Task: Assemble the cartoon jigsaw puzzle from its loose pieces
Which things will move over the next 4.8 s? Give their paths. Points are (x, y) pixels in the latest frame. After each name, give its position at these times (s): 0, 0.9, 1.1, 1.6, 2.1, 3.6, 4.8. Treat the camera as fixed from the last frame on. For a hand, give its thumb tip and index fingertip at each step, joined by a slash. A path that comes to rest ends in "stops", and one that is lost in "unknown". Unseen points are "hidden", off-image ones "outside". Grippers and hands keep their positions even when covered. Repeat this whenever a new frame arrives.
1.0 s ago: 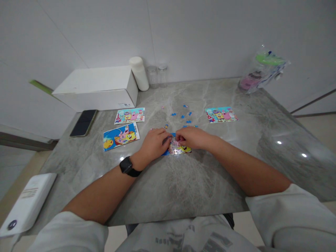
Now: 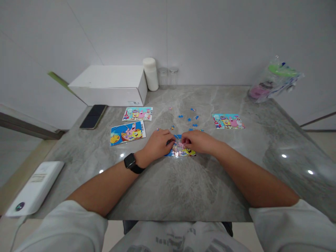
left hand: (173, 142)/(175, 142) (180, 147)/(180, 143) (180, 147)/(179, 143) (180, 147)/(178, 143) (180, 147)/(179, 143) (176, 140)/(176, 139) (163, 123)/(160, 132)
right hand: (185, 146)/(183, 144) (186, 146)/(183, 143) (186, 146)/(183, 143) (186, 146)/(183, 144) (186, 146)/(183, 144) (187, 143)/(183, 141) (192, 119)/(190, 124)

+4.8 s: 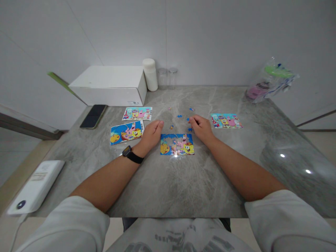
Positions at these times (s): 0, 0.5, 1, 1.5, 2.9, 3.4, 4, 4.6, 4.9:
blue and pink puzzle piece: hidden hidden hidden hidden (178, 143) (176, 132) (177, 132) (177, 134) (179, 141)
left hand: (163, 122)/(159, 131) (164, 123)/(160, 132) (166, 125)/(161, 133) (168, 128)/(162, 135) (178, 145)/(177, 142) (175, 135)/(177, 133) (177, 135)/(174, 135) (177, 141)/(178, 136) (179, 145)/(178, 140)
right hand: (190, 119)/(189, 124) (189, 120)/(188, 125) (188, 121)/(187, 126) (187, 122)/(187, 127) (183, 145)/(182, 144) (182, 144)/(181, 142) (178, 133)/(180, 135) (178, 134)/(180, 137) (185, 140)/(183, 140)

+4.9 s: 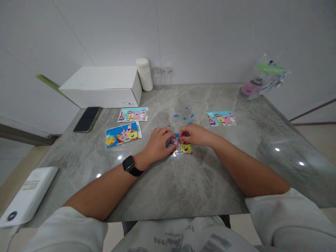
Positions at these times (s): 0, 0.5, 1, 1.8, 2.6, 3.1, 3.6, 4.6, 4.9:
left hand: (176, 145)/(175, 139) (176, 146)/(175, 141) (176, 145)/(176, 142) (174, 143)/(174, 138) (172, 143)/(173, 140) stops
right hand: (182, 139)/(180, 139) (183, 144)/(180, 143) (182, 144)/(180, 144) (183, 144)/(180, 144) (180, 143)/(178, 141) stops

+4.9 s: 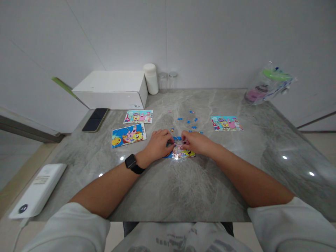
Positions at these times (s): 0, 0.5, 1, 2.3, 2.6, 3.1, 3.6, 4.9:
blue and pink puzzle piece: (176, 143) (176, 142) (177, 143) (177, 143) (177, 143) (178, 144) (178, 144) (175, 135)
left hand: (174, 146)/(173, 144) (174, 146)/(175, 141) (175, 146)/(175, 143) (175, 145)/(176, 141) (174, 144)/(175, 143) (177, 146)/(176, 143) (176, 146)/(176, 143) (174, 135)/(173, 135)

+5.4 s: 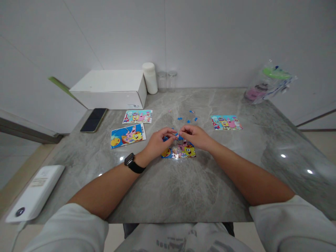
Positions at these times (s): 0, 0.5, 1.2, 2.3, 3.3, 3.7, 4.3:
blue and pink puzzle piece: (177, 135) (178, 136) (178, 146) (179, 147) (179, 147) (174, 138) (176, 138)
left hand: (176, 138)/(177, 134) (176, 141)/(178, 137) (178, 149)/(179, 147) (178, 150)/(177, 151) (180, 157)/(179, 149) (175, 138)/(174, 141) (175, 140)/(174, 143)
right hand: (178, 134)/(180, 137) (178, 136)/(180, 139) (183, 147)/(183, 149) (182, 149)/(182, 150) (184, 148)/(183, 149) (180, 142)/(182, 142) (177, 141)/(180, 141)

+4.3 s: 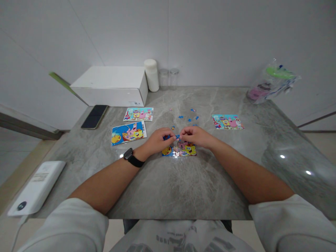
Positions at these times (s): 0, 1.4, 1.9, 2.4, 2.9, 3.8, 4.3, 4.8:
blue and pink puzzle piece: (177, 137) (166, 127) stops
pale pink puzzle piece: (171, 109) (171, 109) (171, 109) (171, 109) (171, 107) (171, 114) (184, 136) (179, 141)
left hand: (176, 138)/(175, 142) (164, 126)/(163, 129) (164, 127)/(162, 130) (147, 112)/(149, 122) (147, 111)/(149, 121) (158, 117)/(158, 124) (178, 135)/(176, 136) (177, 139)/(176, 142)
right hand: (178, 140)/(181, 140) (189, 121)/(190, 124) (193, 119)/(193, 116) (195, 118)/(194, 115) (174, 110)/(171, 107) (172, 117)/(174, 115) (184, 137)/(187, 135) (180, 142)/(183, 144)

